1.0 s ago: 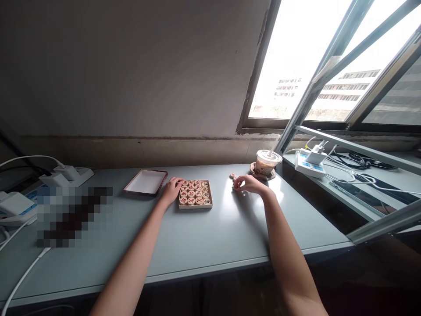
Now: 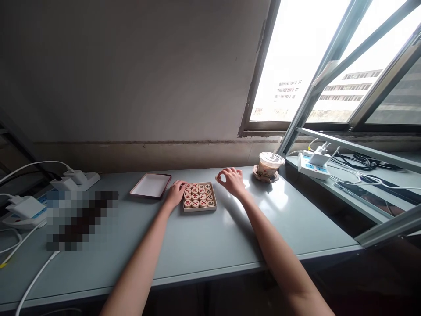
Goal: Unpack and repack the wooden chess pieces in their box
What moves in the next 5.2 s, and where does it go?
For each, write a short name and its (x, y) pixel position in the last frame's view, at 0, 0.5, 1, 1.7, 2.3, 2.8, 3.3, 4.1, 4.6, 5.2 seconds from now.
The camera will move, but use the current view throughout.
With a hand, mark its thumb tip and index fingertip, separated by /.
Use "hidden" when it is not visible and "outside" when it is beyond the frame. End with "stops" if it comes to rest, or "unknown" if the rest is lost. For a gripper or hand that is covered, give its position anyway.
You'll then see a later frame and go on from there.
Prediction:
red-marked wooden chess piece: (218, 178) (229, 179) hidden hidden hidden hidden hidden hidden hidden hidden
red-marked wooden chess piece: (195, 204) (195, 204) (195, 204) (195, 204) (195, 204) (195, 204) (195, 204) (195, 204) (195, 204) (212, 185)
right hand: (218, 178)/(220, 178) (203, 191)/(198, 190) (230, 181)/(227, 178) (224, 187)/(227, 185) (205, 203)/(203, 198) (224, 186)/(216, 181) (204, 180)/(205, 179) (198, 192)/(198, 189) (211, 189)/(205, 184) (211, 189)/(211, 186)

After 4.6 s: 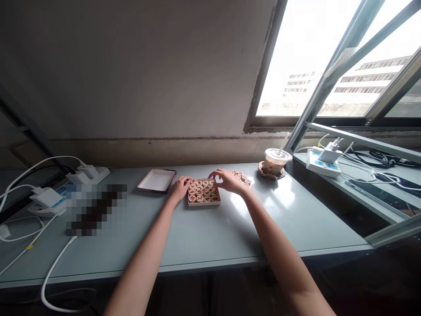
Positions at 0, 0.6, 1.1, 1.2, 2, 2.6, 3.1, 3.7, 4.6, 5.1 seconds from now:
red-marked wooden chess piece: (200, 198) (217, 180) hidden hidden hidden hidden hidden hidden hidden hidden
red-marked wooden chess piece: (192, 198) (192, 198) (192, 198) (192, 198) (192, 198) (192, 198) (192, 198) (192, 198) (192, 198) (205, 189)
right hand: (215, 184)/(210, 179) (215, 185)/(216, 181) (205, 201)/(200, 196) (202, 201)/(199, 198) (220, 181)/(218, 179) (206, 175)/(207, 175) (195, 189)/(190, 185) (223, 178)/(222, 173) (227, 184)/(226, 178) (194, 202)/(190, 201)

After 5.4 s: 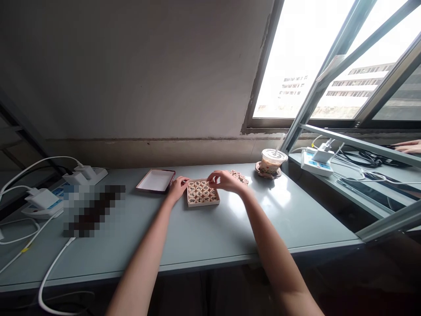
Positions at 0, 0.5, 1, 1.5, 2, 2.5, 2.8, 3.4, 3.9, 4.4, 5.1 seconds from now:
black-marked wooden chess piece: hidden (210, 183) (210, 183) (211, 184) (211, 186) (213, 181) (223, 180) hidden hidden hidden hidden
black-marked wooden chess piece: hidden (211, 191) (211, 191) (211, 191) (211, 191) (211, 191) (211, 191) (211, 191) (210, 191) (225, 182) hidden
right hand: (210, 187)/(208, 186) (218, 179)/(213, 170) (231, 177)/(228, 172) (202, 187)/(197, 181) (210, 187)/(209, 184) (210, 183)/(210, 182) (222, 178)/(223, 178) (213, 185)/(212, 185) (210, 193)/(209, 188) (225, 180)/(226, 179) (207, 196)/(207, 195)

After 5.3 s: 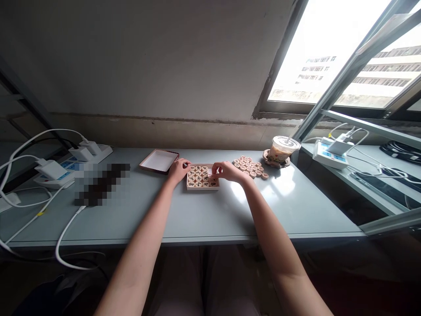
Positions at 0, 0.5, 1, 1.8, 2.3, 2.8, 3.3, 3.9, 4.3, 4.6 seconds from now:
black-marked wooden chess piece: (214, 175) (227, 170) hidden hidden hidden hidden hidden hidden hidden hidden
black-marked wooden chess piece: (213, 184) (213, 184) (214, 182) (238, 173) hidden hidden hidden hidden hidden hidden
right hand: (212, 176)/(213, 175) (226, 169)/(227, 167) (213, 180)/(213, 180) (235, 173)/(234, 170) (213, 169)/(209, 165) (210, 164)/(211, 161) (213, 171)/(208, 165) (208, 169)/(207, 168) (231, 165)/(227, 161) (206, 183)/(205, 181)

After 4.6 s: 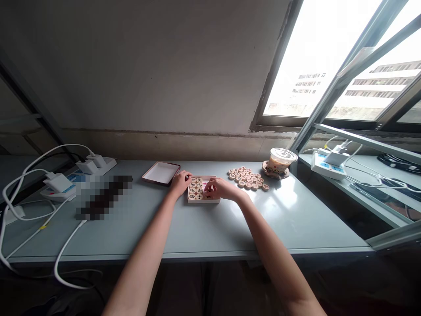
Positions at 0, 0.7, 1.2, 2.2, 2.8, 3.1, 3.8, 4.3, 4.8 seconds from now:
square chess box tray: (203, 190) (203, 189) (203, 190) (201, 200) (202, 200) (201, 198) stops
right hand: (206, 195)/(205, 193) (227, 181)/(226, 180) (208, 198)/(202, 196) (206, 190)/(201, 181) (218, 174)/(219, 173) (220, 175)/(217, 173) (223, 177)/(223, 173) (197, 199)/(192, 195) (225, 180)/(222, 177)

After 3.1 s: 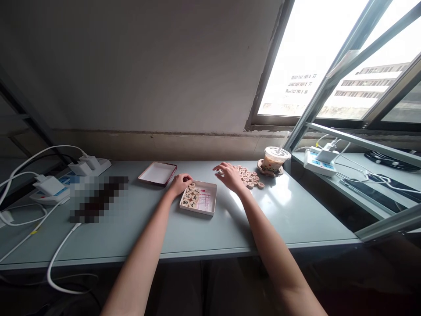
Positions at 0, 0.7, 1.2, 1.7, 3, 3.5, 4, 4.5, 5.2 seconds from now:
black-marked wooden chess piece: hidden hidden hidden hidden (190, 187) (190, 187) (200, 180) (210, 174) (215, 172)
right hand: (217, 174)/(214, 172) (220, 176)/(219, 172) (195, 198)/(189, 195) (222, 179)/(219, 176) (222, 187)/(223, 185) (224, 183)/(222, 179) (194, 186)/(192, 181) (210, 173)/(211, 171) (204, 180)/(202, 175)

